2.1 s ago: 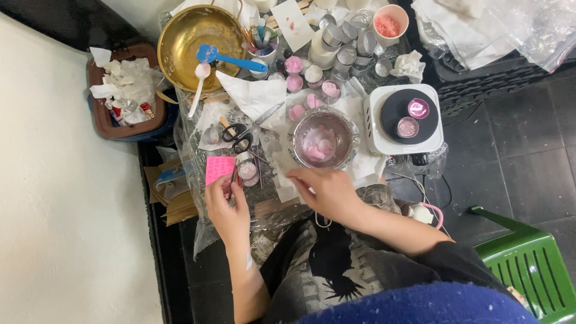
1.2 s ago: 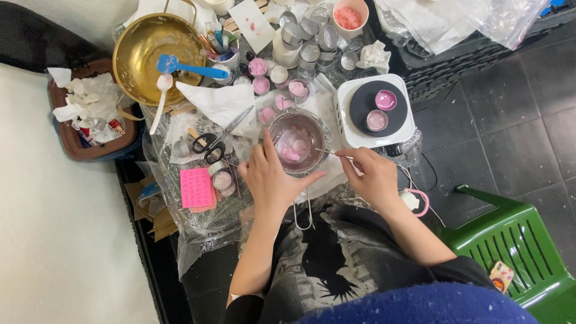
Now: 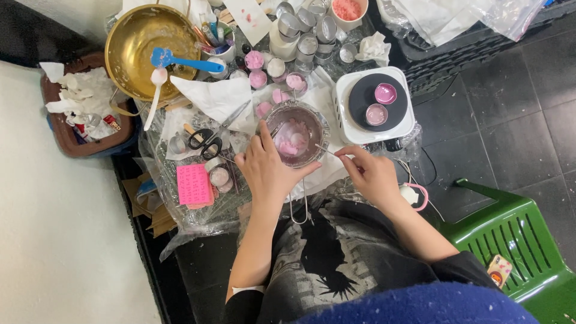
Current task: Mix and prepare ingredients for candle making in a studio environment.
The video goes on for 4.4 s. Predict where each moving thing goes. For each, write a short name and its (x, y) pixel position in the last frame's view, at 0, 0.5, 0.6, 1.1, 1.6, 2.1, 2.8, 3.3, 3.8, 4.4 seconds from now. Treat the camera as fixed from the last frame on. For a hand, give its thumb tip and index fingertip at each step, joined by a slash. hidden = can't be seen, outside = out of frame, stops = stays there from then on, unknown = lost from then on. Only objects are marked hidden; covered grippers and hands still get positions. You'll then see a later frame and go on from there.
metal tweezers: (274, 133) (274, 133) (274, 133) (275, 133) (275, 132) (276, 132) (231, 173) (254, 171) (396, 128) (391, 124)
thin metal stirring rod: (329, 151) (336, 153) (336, 153) (330, 156) (330, 154) (344, 149) (238, 169) hidden hidden hidden
left hand: (320, 165)/(260, 120) (321, 165)/(259, 119) (320, 166)/(260, 120) (321, 165)/(261, 120) (321, 164)/(260, 119) (322, 167)/(261, 120) (235, 175)/(232, 161) (260, 173)/(246, 156) (288, 154)/(288, 135) (290, 153)/(270, 128)
right hand: (343, 159)/(339, 152) (347, 160)/(345, 152) (349, 160)/(346, 152) (344, 163)/(336, 153) (344, 160)/(339, 154) (359, 155)/(352, 148) (262, 181)/(251, 171) (267, 170)/(266, 158) (397, 133)/(397, 124) (392, 125)/(391, 121)

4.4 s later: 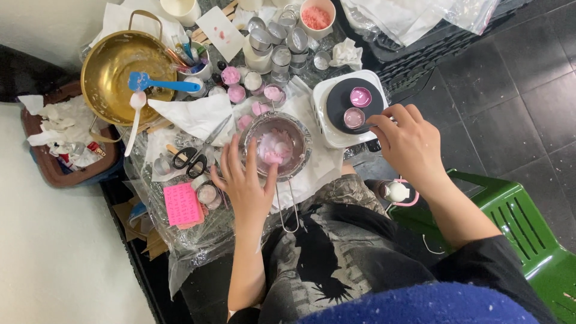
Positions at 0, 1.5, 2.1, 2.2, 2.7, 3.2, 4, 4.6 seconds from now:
metal tweezers: (371, 125) hidden (288, 157) (291, 155) (297, 147) (305, 134) (303, 138) hidden
small tin of dusty pink wax: (354, 118) (294, 136) (272, 151) (275, 147) (280, 140) (286, 124) (285, 129) (291, 116)
left hand: (276, 163)/(253, 140) (278, 168)/(246, 144) (299, 191)/(229, 157) (298, 188)/(226, 157) (301, 191)/(218, 157) (305, 185)/(236, 151) (270, 177)/(214, 156) (294, 183)/(236, 151)
right hand: (372, 127)/(370, 123) (328, 149)/(310, 137) (295, 159)/(296, 153) (296, 157)/(294, 151) (302, 150)/(300, 145) (313, 137)/(308, 138) (312, 140)/(306, 143) (310, 121)/(312, 116)

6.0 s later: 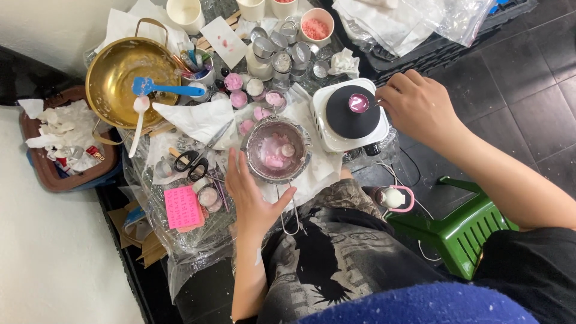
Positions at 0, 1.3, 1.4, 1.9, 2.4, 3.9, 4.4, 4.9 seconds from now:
metal tweezers: (377, 101) hidden hidden hidden (303, 142) (303, 133) (314, 128) (315, 131)
small tin of magenta wax: (358, 103) (359, 101) (357, 102) (345, 108) (287, 138) (283, 132) (293, 126) (296, 128)
right hand: (383, 103)/(379, 96) (385, 107)/(374, 101) (385, 108)/(371, 102) (376, 114)/(363, 108) (311, 143)/(307, 138) (309, 133)/(302, 137) (322, 127)/(314, 131) (322, 130)/(315, 135)

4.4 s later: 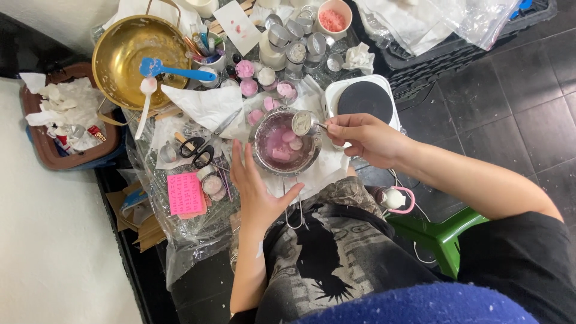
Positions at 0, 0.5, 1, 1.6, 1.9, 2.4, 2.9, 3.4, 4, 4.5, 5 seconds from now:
small tin of magenta wax: (303, 123) (305, 127) (309, 123) (310, 124) (309, 119) (337, 31) hidden hidden (337, 19) (334, 47) (340, 51)
left hand: (302, 184)/(246, 143) (302, 181)/(246, 140) (299, 146)/(266, 107) (297, 126)/(286, 102) (282, 127)/(277, 127) (274, 134)/(269, 128) (272, 136)/(265, 130) (269, 139)/(264, 133) (270, 140)/(264, 134) (269, 141)/(262, 134) (251, 146)/(249, 139)
right hand: (331, 126)/(323, 130) (331, 129)/(324, 134) (335, 122)/(328, 127) (334, 120)/(329, 124) (333, 116)/(328, 119) (352, 31)/(350, 25) (336, 13)/(332, 3) (338, 13)/(332, 7) (362, 22)/(354, 15) (348, 47)/(344, 47) (347, 59)/(345, 53)

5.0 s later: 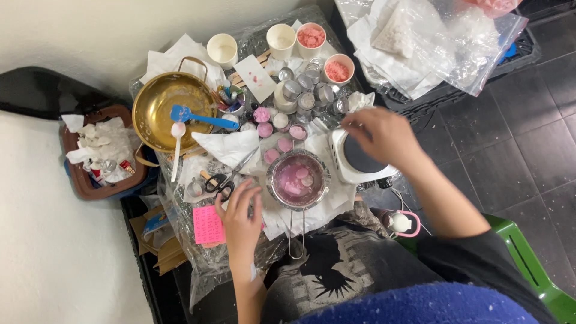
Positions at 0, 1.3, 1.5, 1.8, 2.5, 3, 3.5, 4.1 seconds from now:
metal tweezers: hidden (318, 193) (332, 206) (342, 220) (341, 228) (338, 227) (362, 191) (389, 152)
small tin with pale wax residue: hidden (250, 226) (268, 208) (299, 216) (300, 219) (295, 214) (312, 218) (382, 157)
left hand: (261, 197)/(259, 191) (244, 235)/(230, 207) (259, 205)/(257, 183) (289, 224)/(285, 194) (292, 225)/(286, 194) (302, 222)/(285, 199) (318, 219)/(306, 210) (236, 234)/(213, 224)
right hand: (348, 130)/(347, 124) (329, 201)/(321, 200) (315, 219)/(327, 213) (305, 224)/(331, 219) (309, 223)/(332, 223) (313, 216)/(333, 222) (309, 228)/(329, 211) (380, 166)/(387, 147)

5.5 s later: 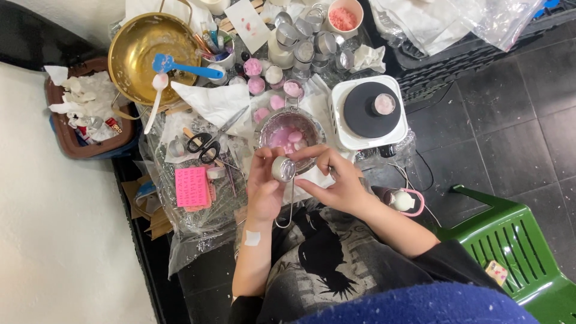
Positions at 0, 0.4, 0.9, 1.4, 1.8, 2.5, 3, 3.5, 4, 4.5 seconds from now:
metal tweezers: (330, 170) (336, 171) (335, 171) (341, 164) (343, 161) (324, 169) (329, 164) (348, 124) (323, 152) (317, 140)
small tin with pale wax residue: (284, 168) (288, 171) (286, 165) (287, 165) (289, 168) (304, 164) (307, 159) (352, 121) (357, 124) (357, 124)
left hand: (277, 182)/(268, 154) (279, 180)/(280, 149) (269, 164)/(283, 150) (267, 162)/(284, 152) (273, 167)/(289, 161) (299, 177)/(303, 156) (302, 175)/(293, 172) (281, 189)/(257, 175) (278, 179)/(281, 167) (295, 182)/(279, 163)
right hand: (297, 183)/(326, 172) (303, 172)/(331, 172) (299, 173)/(329, 172) (302, 169)/(331, 166) (306, 168)/(329, 164) (304, 179)/(323, 163) (306, 171)/(328, 159) (350, 132)/(354, 116) (315, 157)/(333, 157) (317, 148)/(317, 146)

